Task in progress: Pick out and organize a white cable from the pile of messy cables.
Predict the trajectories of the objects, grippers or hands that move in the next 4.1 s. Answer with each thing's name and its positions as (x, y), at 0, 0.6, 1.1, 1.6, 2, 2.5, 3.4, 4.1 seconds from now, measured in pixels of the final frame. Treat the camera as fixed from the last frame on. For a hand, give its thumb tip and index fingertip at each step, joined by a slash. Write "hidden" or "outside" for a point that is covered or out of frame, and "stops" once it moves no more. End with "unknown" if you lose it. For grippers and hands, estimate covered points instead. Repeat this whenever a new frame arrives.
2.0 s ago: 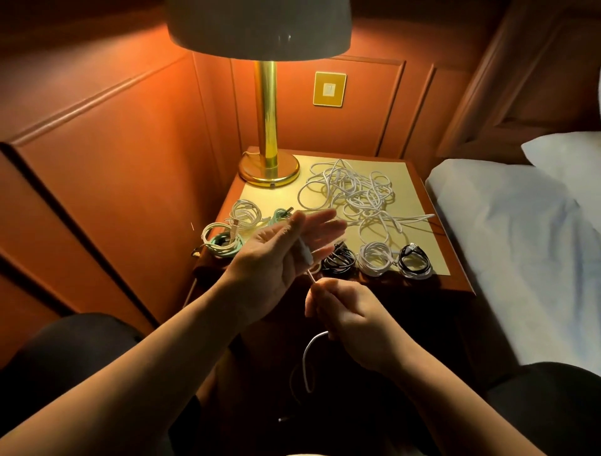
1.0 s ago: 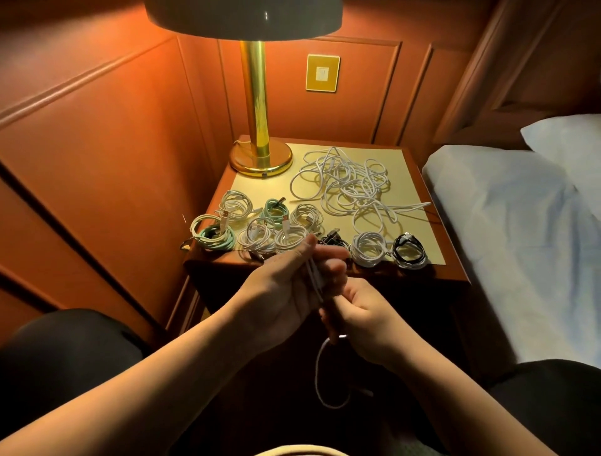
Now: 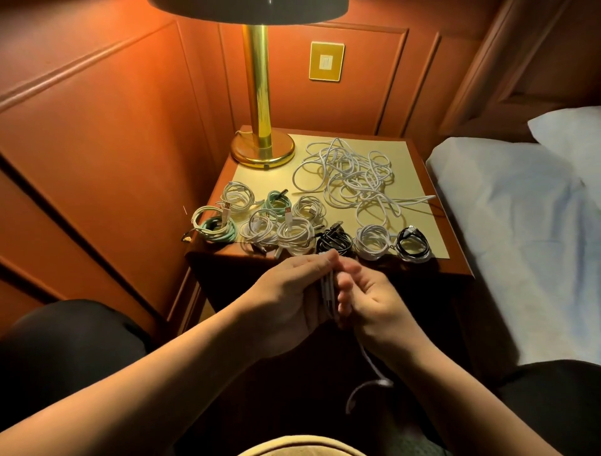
white charging cable: (330, 290) (331, 264) (329, 290) (332, 271) (324, 309) (321, 286) (317, 282) (330, 294)
left hand: (341, 254)/(368, 273) (336, 254)/(336, 287) (341, 251)/(349, 291) (336, 257)/(327, 295) (338, 269)/(299, 292) (329, 240)/(331, 281) (316, 240)/(298, 268) (332, 253)/(322, 289)
right hand: (327, 272)/(317, 285) (347, 271)/(345, 277) (340, 262)/(333, 298) (346, 280)/(338, 302) (334, 282)/(326, 294) (339, 270)/(334, 282) (347, 276)/(332, 292) (306, 340)/(303, 334)

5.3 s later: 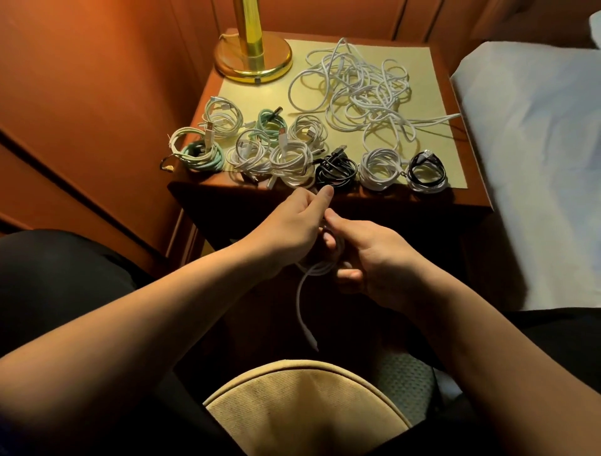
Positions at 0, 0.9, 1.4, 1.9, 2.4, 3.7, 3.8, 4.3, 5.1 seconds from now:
white charging cable: (321, 258) (345, 210) (345, 211) (351, 153) (355, 113) (350, 136) stops
tangled pile of white cables: (357, 91) (357, 91) (357, 91) (357, 91) (357, 91) (357, 91) (358, 82) (379, 70) (362, 76)
left hand: (332, 183)/(325, 212) (328, 231)/(316, 197) (343, 223)/(343, 201) (346, 149)/(334, 141) (354, 101)/(342, 98) (342, 105)/(321, 63) (340, 109)/(321, 65) (329, 25)/(322, 31) (311, 73)/(295, 71)
right hand: (324, 207)/(318, 238) (373, 187)/(378, 214) (365, 188)/(364, 211) (377, 141)/(349, 156) (374, 108)/(370, 116) (362, 115)/(379, 97) (364, 114)/(376, 96) (431, 52)/(427, 50) (399, 64)/(397, 72)

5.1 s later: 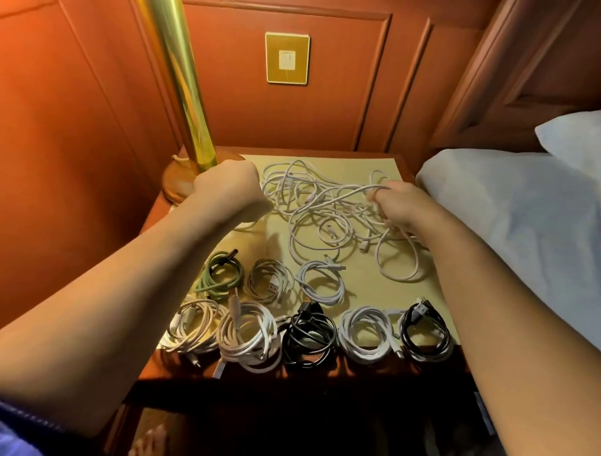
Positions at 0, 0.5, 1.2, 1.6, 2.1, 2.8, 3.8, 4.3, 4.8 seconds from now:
white charging cable: hidden hidden (311, 238) (303, 232) (307, 146) (351, 163) (305, 132) (304, 215) outside
tangled pile of white cables: (329, 209) (342, 207) (331, 207) (333, 221) stops
left hand: (270, 203)/(251, 201) (311, 233)/(312, 228) (307, 245)/(288, 246) (276, 227)/(270, 222) (297, 104)/(313, 102) (312, 180)/(312, 168) (270, 114)/(273, 144) unknown
right hand: (367, 191)/(367, 194) (384, 191)/(380, 186) (375, 222)/(358, 203) (383, 221)/(365, 202) (289, 184)/(289, 165) (332, 119)/(329, 125) (359, 161)/(350, 94) (388, 252)/(368, 191) (394, 455)/outside

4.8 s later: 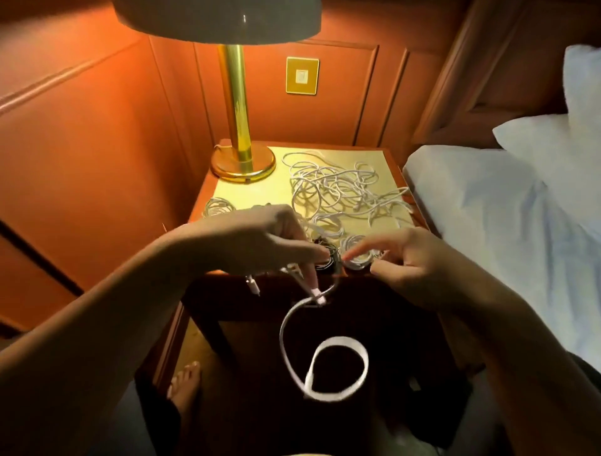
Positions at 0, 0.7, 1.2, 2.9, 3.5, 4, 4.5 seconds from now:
white charging cable: (310, 315) (307, 240) (341, 230) (320, 276) (302, 258) (328, 269) (320, 277)
left hand: (331, 249)/(317, 274) (294, 240)/(277, 255) (319, 247)/(300, 269) (337, 255)/(317, 311) (295, 222)/(329, 241) (332, 248)/(319, 293) (327, 250)/(354, 249)
right hand: (365, 255)/(343, 261) (329, 234)/(329, 254) (370, 211)/(375, 227) (333, 248)/(336, 241) (303, 270)/(317, 307) (343, 248)/(338, 255) (316, 277)/(316, 306)

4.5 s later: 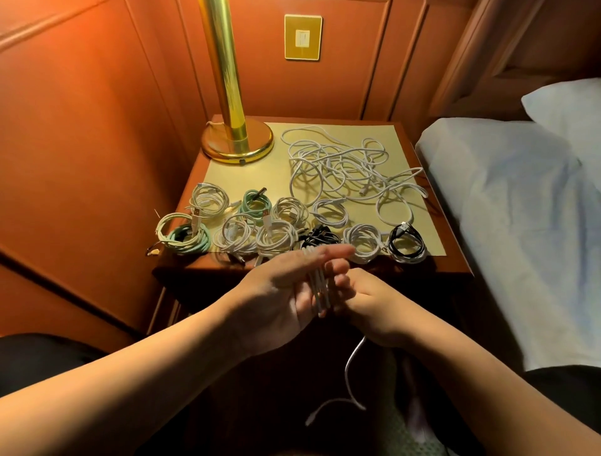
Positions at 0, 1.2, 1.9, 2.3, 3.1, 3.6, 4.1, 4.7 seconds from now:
white charging cable: (318, 282) (301, 258) (324, 267) (320, 280) (294, 247) (298, 246) (308, 264) (310, 263)
left hand: (326, 251)/(358, 252) (297, 214)/(333, 227) (325, 249)/(295, 281) (327, 259)/(296, 294) (285, 206)/(269, 237) (288, 210)/(268, 236) (304, 222)/(288, 250) (300, 210)/(292, 247)
right hand: (315, 280)/(314, 312) (313, 277)/(312, 307) (329, 253)/(310, 247) (314, 273)/(320, 281) (330, 276)/(324, 294) (349, 244)/(336, 247) (316, 261)/(314, 277) (305, 303)/(306, 274)

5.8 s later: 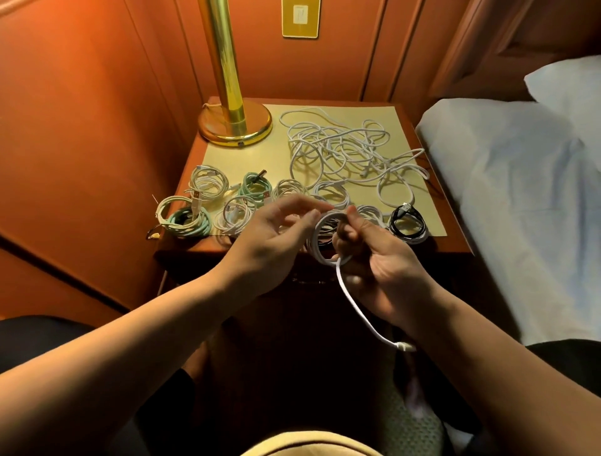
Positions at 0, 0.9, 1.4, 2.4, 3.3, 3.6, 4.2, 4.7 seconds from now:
white charging cable: (330, 240) (321, 267) (341, 254) (330, 275) (325, 277) (323, 281) (323, 265) (341, 176)
left hand: (316, 212)/(328, 211) (302, 209)/(311, 207) (318, 246)/(329, 254) (313, 261)/(321, 255) (337, 266)/(328, 255) (333, 268)/(331, 254) (324, 255)/(323, 242) (342, 164)/(328, 158)
right hand: (349, 206)/(348, 234) (324, 229)/(335, 260) (345, 217)/(349, 239) (332, 240)/(331, 259) (331, 243)/(338, 249) (339, 274)/(328, 258) (357, 249)/(356, 240) (345, 188)/(358, 152)

